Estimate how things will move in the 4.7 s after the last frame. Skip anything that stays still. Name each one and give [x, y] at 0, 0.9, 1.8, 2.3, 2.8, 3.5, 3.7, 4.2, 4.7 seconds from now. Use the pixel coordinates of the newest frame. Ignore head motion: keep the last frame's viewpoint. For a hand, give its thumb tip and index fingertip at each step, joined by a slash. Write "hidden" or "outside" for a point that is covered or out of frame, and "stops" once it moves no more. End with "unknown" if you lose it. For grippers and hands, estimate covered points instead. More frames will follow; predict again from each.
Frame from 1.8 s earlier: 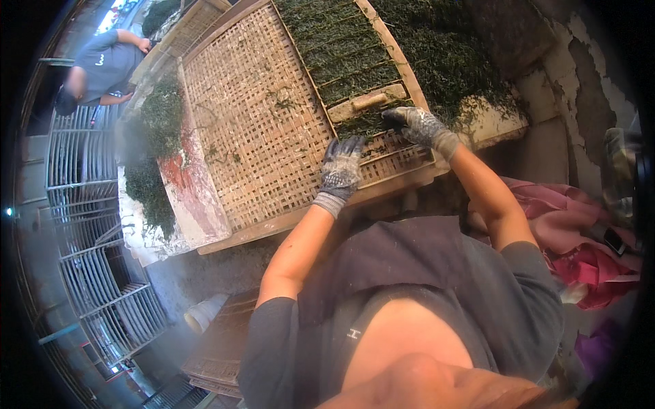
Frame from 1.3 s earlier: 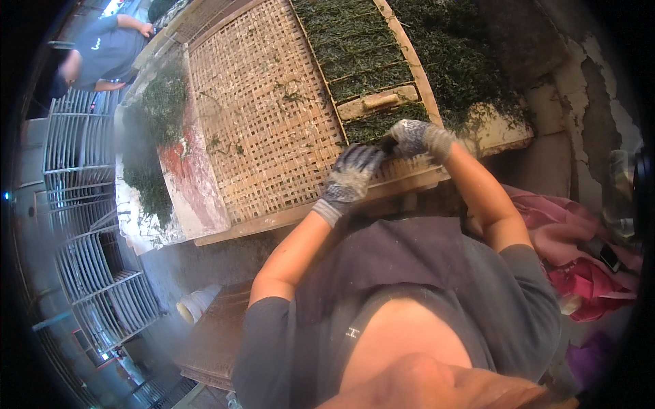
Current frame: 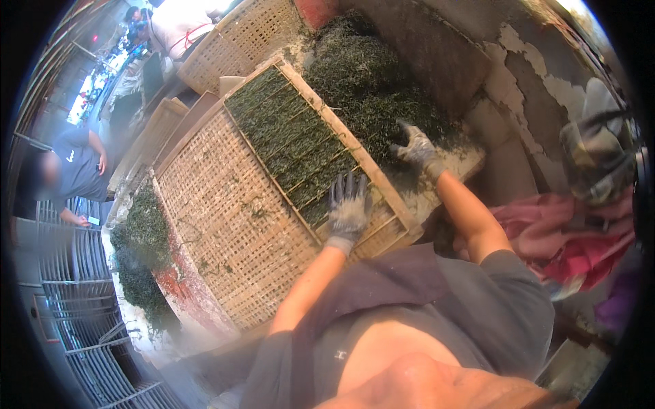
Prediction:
wooden press block with handle: [366, 206] [362, 203] [354, 210] [349, 213] stops
handful of green seaweed strands: hidden [370, 34] [377, 19] [387, 100] [385, 33] [385, 3] [378, 26] [382, 97] [401, 48]
left hand: [367, 199]/[359, 175] [359, 203]/[354, 180] [409, 123]/[410, 96] [377, 84]/[386, 85] [363, 8]/[368, 15] [344, 53]/[351, 54] [386, 73]/[390, 66] [373, 76]/[385, 77] [379, 18]/[395, 18]
right hand: [389, 147]/[398, 122] [377, 49]/[369, 27] [394, 20]/outside [397, 66]/[388, 48] [388, 115]/[388, 101] [391, 13]/outside [388, 33]/[372, 18] [391, 135]/[381, 107] [384, 126]/[373, 114]

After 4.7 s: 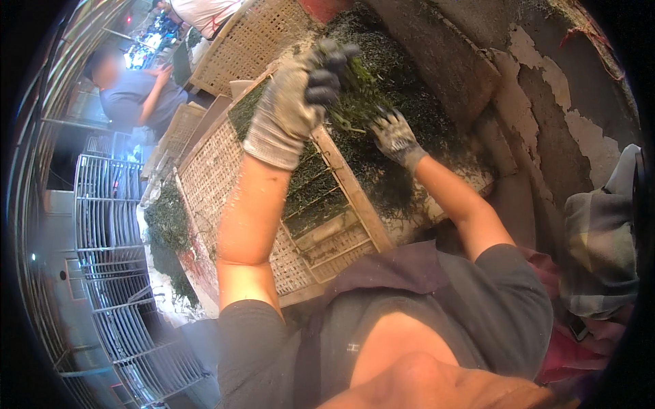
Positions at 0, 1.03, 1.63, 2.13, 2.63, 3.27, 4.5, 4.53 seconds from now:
handful of green seaweed strands: [350, 82] [348, 171] [324, 247] [343, 237] [339, 244] [361, 246] [341, 240] [346, 236]
small clump of floured seaweed: hidden hidden hidden hidden hidden [185, 225] [325, 241] [325, 241]
left hand: [317, 49]/[343, 42] [341, 175]/[364, 163] [290, 258]/[281, 244] [339, 264]/[332, 243] [237, 271]/[225, 270] [187, 229]/[183, 224] [337, 242]/[324, 224] [341, 242]/[324, 223]
right hand: [381, 140]/[371, 125] [376, 187]/[362, 150] [363, 213]/[361, 203] [435, 164]/[440, 165] [353, 238]/[356, 227] [364, 234]/[370, 231] [356, 230]/[358, 217] [355, 231]/[357, 219]

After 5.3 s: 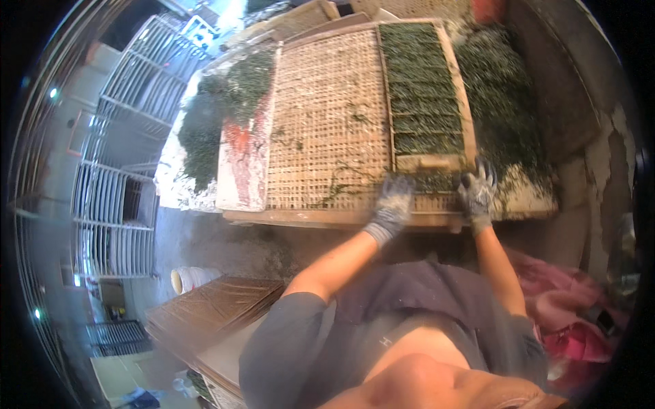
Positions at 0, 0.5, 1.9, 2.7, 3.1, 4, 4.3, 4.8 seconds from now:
handful of green seaweed strands: [434, 182] [427, 182] [417, 184] [414, 183] [414, 184] [424, 182] stops
left hand: [409, 200]/[409, 178] [413, 200]/[416, 179] [444, 203]/[446, 193] [377, 201]/[384, 184] [422, 221]/[432, 204] [415, 209]/[418, 191] [412, 178]/[408, 177] [401, 214]/[398, 211]
right hand: [460, 181]/[465, 178] [442, 203]/[438, 179] [466, 182]/[468, 169] [442, 188]/[437, 174] [394, 178]/[385, 167] [448, 184]/[443, 170] [436, 179]/[433, 171] [454, 202]/[442, 197]

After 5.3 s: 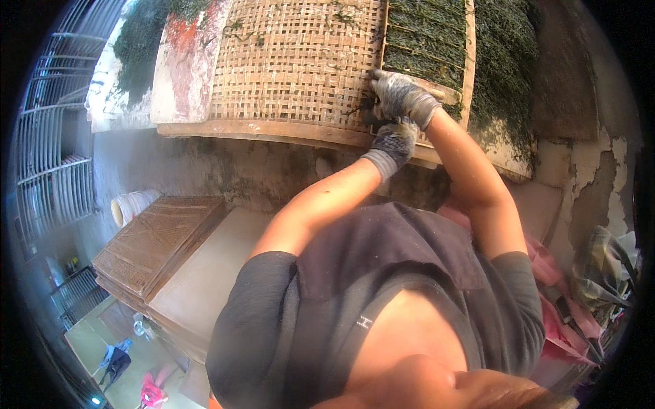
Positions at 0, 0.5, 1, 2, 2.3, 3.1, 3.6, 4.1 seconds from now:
handful of green seaweed strands: [415, 107] [419, 106] [415, 111] hidden hidden [529, 102] stops
handful of green seaweed strands: hidden hidden hidden hidden hidden [485, 60] [500, 65] hidden
left hand: [410, 134]/[410, 122] [410, 131]/[413, 111] [395, 124]/[396, 101] [429, 112]/[443, 96] [458, 111]/[470, 91] [434, 102]/[446, 83] [434, 100]/[445, 80] [446, 106]/[454, 81]
right hand: [379, 99]/[370, 88] [436, 106]/[434, 91] [428, 112]/[423, 99] [422, 116]/[427, 107] [415, 111]/[421, 97] [490, 70]/[492, 54] [503, 76]/[508, 70] unknown

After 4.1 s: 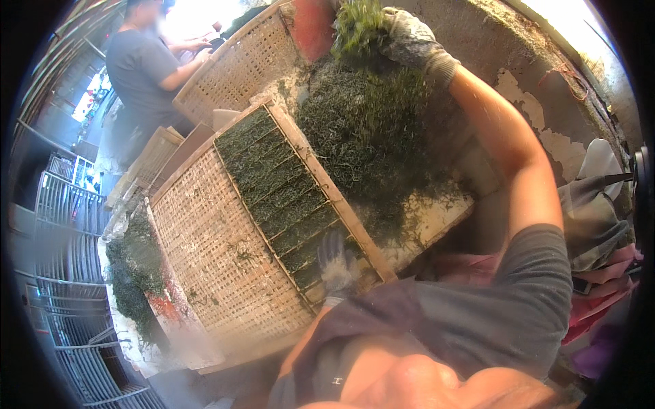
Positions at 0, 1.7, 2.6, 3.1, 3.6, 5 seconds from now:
handful of green seaweed strands: [360, 31] [380, 132] [365, 56] [366, 134] [385, 102] [346, 282]
left hand: [351, 253]/[339, 232] [376, 118]/[383, 119] [344, 105]/[360, 99] [361, 125]/[369, 121] [356, 86]/[370, 88] [344, 312]/[333, 293]
right hand: [376, 31]/[373, 19] [392, 121]/[390, 102] [378, 67]/[365, 51] [387, 182]/[377, 165] [364, 153]/[351, 138] [361, 262]/[360, 256]

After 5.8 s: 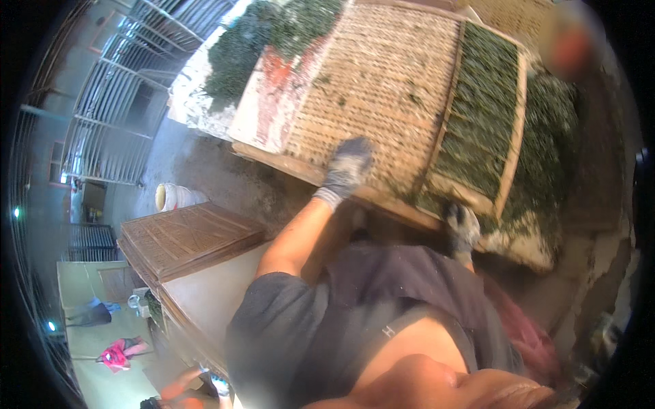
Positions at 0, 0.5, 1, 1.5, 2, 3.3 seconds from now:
handful of green seaweed strands: [436, 206] [448, 223] [449, 225] [442, 209] [452, 205] [449, 204]
small clump of floured seaweed: hidden [282, 46] [284, 43] [277, 46] [438, 193] hidden
left hand: [369, 167]/[365, 148] [308, 54]/[285, 48] [291, 41]/[287, 42] [277, 41]/[284, 39] [449, 207]/[455, 176] [443, 230]/[458, 214]
right hand: [453, 210]/[459, 205] [466, 221]/[472, 221] [467, 224]/[474, 224] [461, 212]/[466, 209] [465, 211]/[469, 202] [453, 234]/[464, 209]

